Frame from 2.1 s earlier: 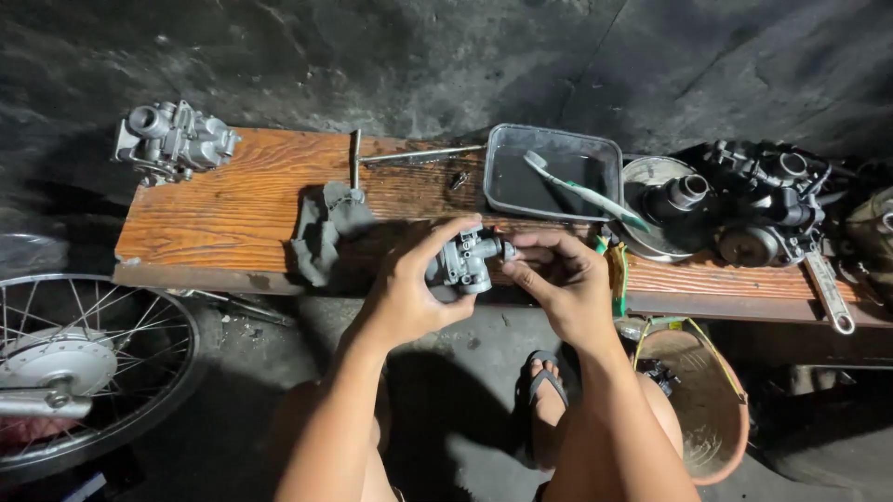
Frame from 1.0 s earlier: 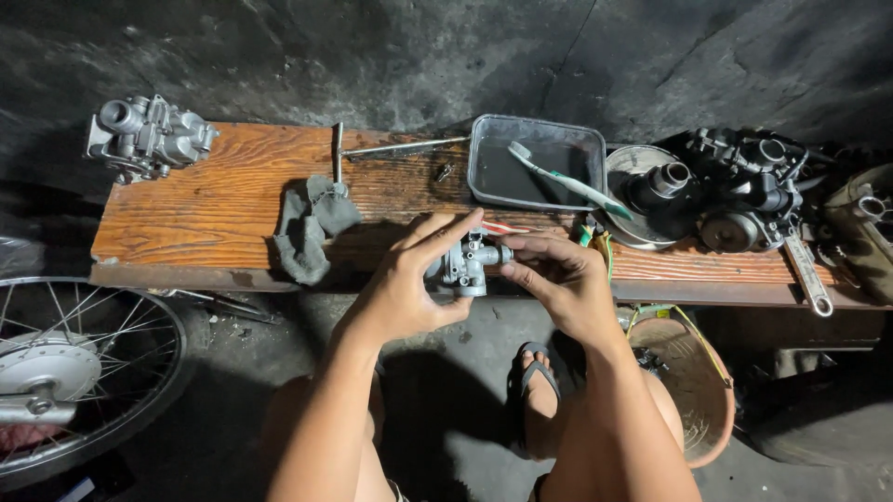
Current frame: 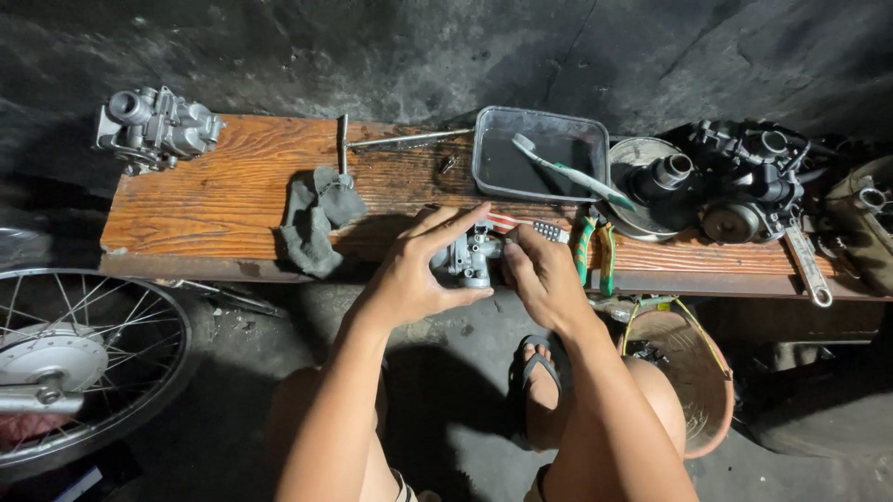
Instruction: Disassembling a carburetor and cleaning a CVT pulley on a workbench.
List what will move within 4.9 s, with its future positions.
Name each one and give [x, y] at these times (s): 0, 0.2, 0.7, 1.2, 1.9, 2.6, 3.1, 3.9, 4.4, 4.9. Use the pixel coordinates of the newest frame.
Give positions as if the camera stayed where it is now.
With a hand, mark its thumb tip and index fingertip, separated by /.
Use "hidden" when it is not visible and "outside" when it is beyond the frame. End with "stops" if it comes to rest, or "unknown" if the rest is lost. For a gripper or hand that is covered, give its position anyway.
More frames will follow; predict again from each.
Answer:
right hand: [508, 243]/[508, 268] [512, 231]/[506, 280] [512, 259]/[505, 248] [512, 246]/[502, 262] [514, 251]/[500, 246] [511, 248]/[499, 253] [508, 253]/[499, 262] [509, 231]/[502, 276] stops

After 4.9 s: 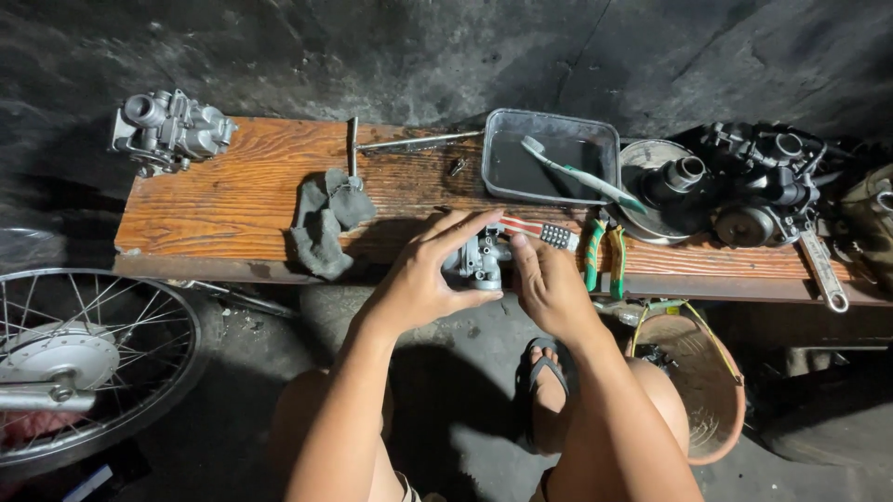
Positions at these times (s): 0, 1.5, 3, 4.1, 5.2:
small silver carburetor: [479, 259] [480, 260] [494, 285] [465, 234] [492, 233]
black carburetor top cap: [512, 250] [514, 248] [528, 274] [507, 227] [535, 229]
left hand: [501, 302]/[504, 214] [502, 301]/[501, 214] [523, 327]/[514, 237] [491, 254]/[455, 201] [513, 249]/[486, 206]
right hand: [517, 236]/[514, 284] [519, 247]/[513, 261] [538, 254]/[543, 291] [498, 279]/[515, 231] [486, 284]/[533, 196]

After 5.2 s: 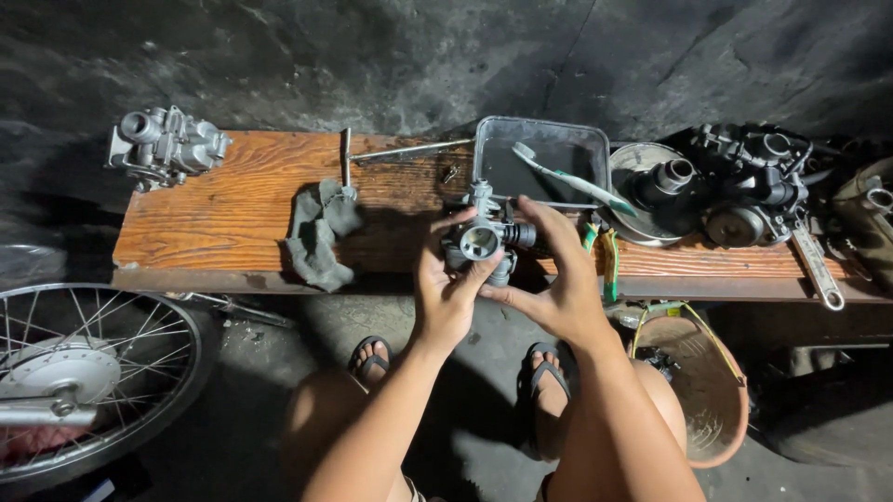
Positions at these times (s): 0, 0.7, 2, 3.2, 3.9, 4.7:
small silver carburetor: [481, 240] [439, 243] [249, 255] [421, 223] [443, 217] [421, 230]
gray rag: [321, 231] [321, 231] [306, 206] [473, 233] [478, 240] [475, 265]
black carburetor top cap: [525, 234] [482, 237] [284, 223] [458, 196] [486, 198] [463, 209]
left hand: [503, 255]/[475, 213] [464, 259]/[436, 219] [275, 254]/[222, 238] [411, 245]/[409, 210] [451, 241]/[451, 209] [441, 251]/[440, 219]
right hand: [478, 290]/[522, 202] [439, 292]/[474, 206] [298, 301]/[307, 263] [477, 230]/[480, 226] [493, 253]/[477, 238] [470, 262]/[460, 256]

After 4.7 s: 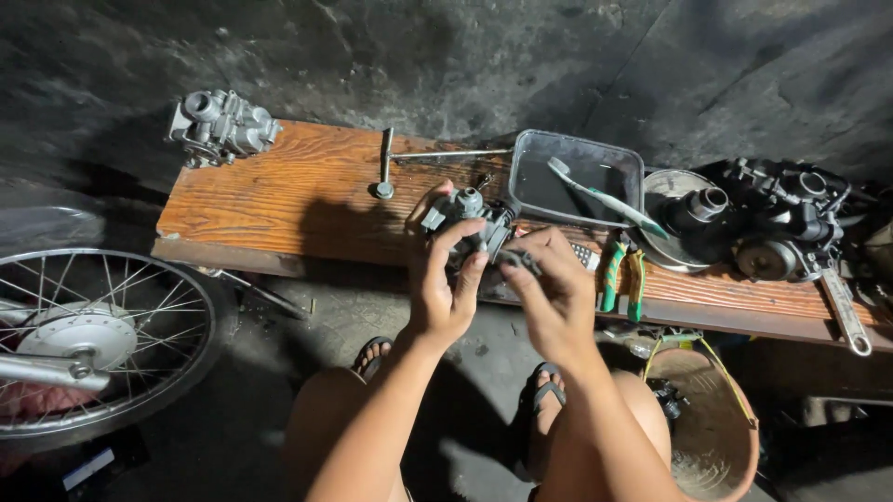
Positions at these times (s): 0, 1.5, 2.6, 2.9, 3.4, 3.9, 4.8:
small silver carburetor: [466, 223] [463, 237] [461, 238] [438, 232] [328, 223] [223, 247] [315, 201]
gray rag: [511, 265] [540, 238] [513, 256] [470, 266] [468, 235] [330, 155] [287, 192]
black carburetor top cap: [509, 208] hidden hidden hidden hidden hidden [349, 180]
left hand: [483, 245]/[485, 215] [425, 232]/[467, 183] [409, 230]/[468, 193] [386, 232]/[451, 213] [278, 232]/[306, 203] [162, 266]/[188, 226] [339, 198]/[287, 177]
right hand: [507, 260]/[498, 254] [564, 241]/[558, 223] [513, 260]/[510, 257] [463, 290]/[467, 283] [473, 253]/[485, 241] [342, 155]/[355, 145] [394, 184]/[401, 162]

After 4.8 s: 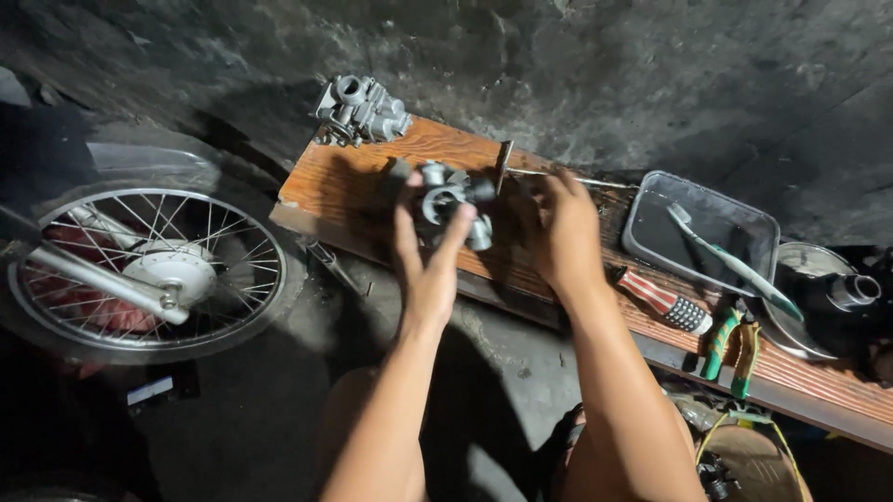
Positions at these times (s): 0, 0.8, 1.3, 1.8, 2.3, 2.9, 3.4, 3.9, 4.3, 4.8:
small silver carburetor: [446, 204] [567, 233] [545, 222] stops
gray rag: [398, 179] [398, 179] [447, 187] [593, 307] [617, 288] [698, 312] [687, 306] [665, 298] [604, 291] [567, 319]
small round metal cap: hidden [616, 256] [591, 269] hidden hidden hidden [684, 320] [677, 304] [631, 303] [591, 277]
black carburetor top cap: [483, 190] [601, 232] [578, 211] stops
left hand: [477, 207]/[423, 175] [595, 236]/[550, 204] [472, 204]/[438, 163] [585, 304]/[598, 274] [599, 300]/[577, 268] [713, 329]/[711, 310] [707, 317]/[724, 317] [678, 307]/[683, 304] [623, 296]/[620, 289] [586, 291]/[592, 287]
right hand: [514, 199]/[525, 179] [616, 259]/[616, 254] [579, 278]/[596, 259] [576, 299]/[592, 281] [629, 314]/[647, 309] [679, 329]/[711, 319] [677, 321]/[684, 311] [687, 315]/[675, 295] [611, 317]/[636, 299] [589, 280]/[593, 257]

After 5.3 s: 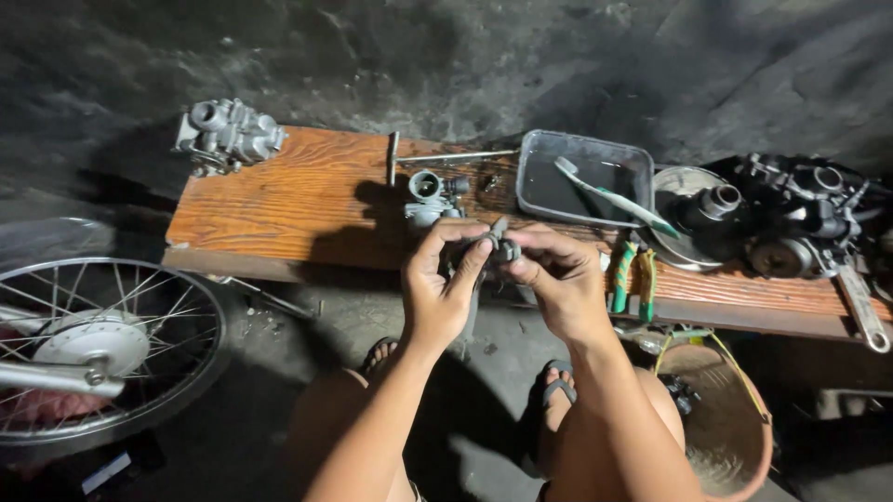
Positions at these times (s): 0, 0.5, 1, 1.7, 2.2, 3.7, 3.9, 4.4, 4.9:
gray rag: [477, 265] [505, 289] [473, 291] [492, 248] [547, 274] [534, 253] [535, 256] [516, 257] [344, 258]
small round metal cap: [507, 250] [548, 252] [481, 243] [496, 239] [525, 245] [501, 240] [519, 238] [500, 250] [384, 243]
left hand: [485, 240]/[485, 231] [537, 257]/[547, 235] [481, 256]/[483, 231] [499, 252]/[489, 232] [528, 255]/[523, 233] [507, 253]/[499, 227] [522, 251]/[509, 226] [504, 262]/[493, 241] [372, 253]/[357, 230]
right hand: [503, 260]/[508, 236] [540, 265]/[563, 239] [501, 257]/[509, 244] [511, 266]/[505, 248] [575, 249]/[557, 245] [565, 236]/[547, 225] [576, 246]/[568, 238] [534, 233]/[541, 217] [377, 253]/[383, 229]

